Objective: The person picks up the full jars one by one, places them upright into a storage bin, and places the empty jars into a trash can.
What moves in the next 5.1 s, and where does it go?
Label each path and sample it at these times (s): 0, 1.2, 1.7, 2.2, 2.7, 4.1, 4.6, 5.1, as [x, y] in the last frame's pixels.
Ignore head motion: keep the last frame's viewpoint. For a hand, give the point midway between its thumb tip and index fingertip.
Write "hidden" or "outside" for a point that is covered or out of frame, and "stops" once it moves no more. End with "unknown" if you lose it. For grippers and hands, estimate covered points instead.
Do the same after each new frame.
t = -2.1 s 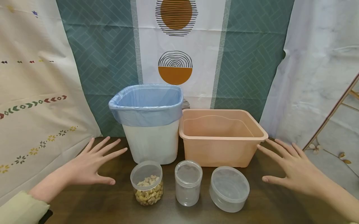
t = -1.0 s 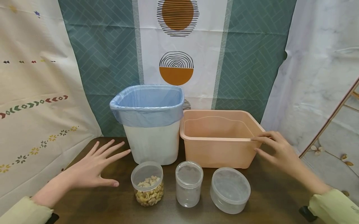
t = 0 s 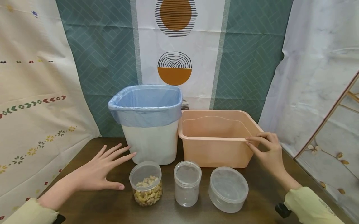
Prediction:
clear jar of cashews: [146, 184] [146, 184] [146, 184] [146, 184] [147, 184] [157, 156] [171, 147] [180, 150]
left hand: [128, 171] [143, 174] [149, 178] [152, 178] [152, 180] [160, 150] [175, 141] [185, 143]

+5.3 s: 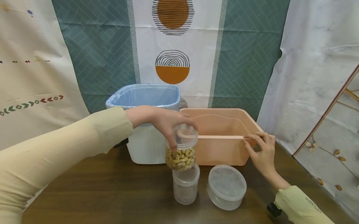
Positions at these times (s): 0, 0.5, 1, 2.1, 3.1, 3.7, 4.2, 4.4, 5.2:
clear jar of cashews: [181, 147] [186, 141] [190, 136] [197, 120] [199, 122] [199, 124] [198, 124] [203, 134] [203, 134]
left hand: [186, 141] [192, 133] [197, 125] [205, 112] [205, 118] [203, 124] [202, 124] [205, 123] [205, 118]

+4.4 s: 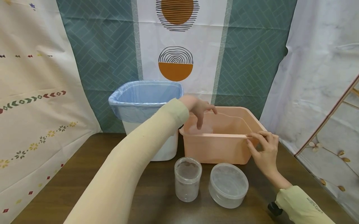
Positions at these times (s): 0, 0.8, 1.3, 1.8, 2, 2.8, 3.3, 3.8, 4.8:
left hand: [208, 121] [209, 117] [207, 112] [199, 104] [192, 101] [146, 92] [127, 98] [125, 106] [128, 105]

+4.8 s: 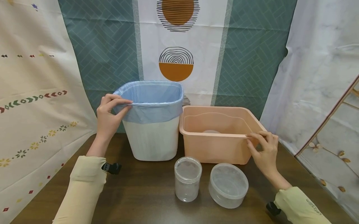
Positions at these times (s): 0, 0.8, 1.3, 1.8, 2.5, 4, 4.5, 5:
tall narrow empty clear jar: [187, 180] [187, 180] [187, 180] [187, 180] [187, 180] [183, 164] [184, 143] [184, 108]
right hand: [247, 138] [246, 138] [240, 136] [202, 142] [177, 166] [179, 157] [178, 132] [177, 93]

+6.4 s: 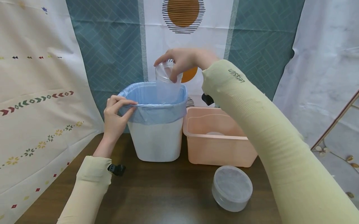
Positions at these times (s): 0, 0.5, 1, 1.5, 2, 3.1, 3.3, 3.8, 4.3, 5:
tall narrow empty clear jar: [168, 83] [167, 95] [167, 98] [167, 98] hidden hidden hidden hidden hidden hidden
right hand: [162, 74] [161, 88] [161, 91] [161, 92] [164, 89] [197, 87] [204, 93] [214, 118] [215, 144] [217, 170]

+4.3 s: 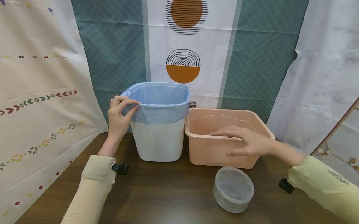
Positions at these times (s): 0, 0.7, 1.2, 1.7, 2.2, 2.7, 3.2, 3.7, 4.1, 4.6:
wide short empty clear jar: [233, 190] [233, 190] [233, 190] [233, 190] [232, 189] [230, 186] [225, 175] [217, 154] [204, 125] [189, 104]
right hand: [217, 145] [219, 171] [223, 186] [226, 190] [226, 190] [225, 187] [221, 173] [211, 152] [198, 120] [180, 96]

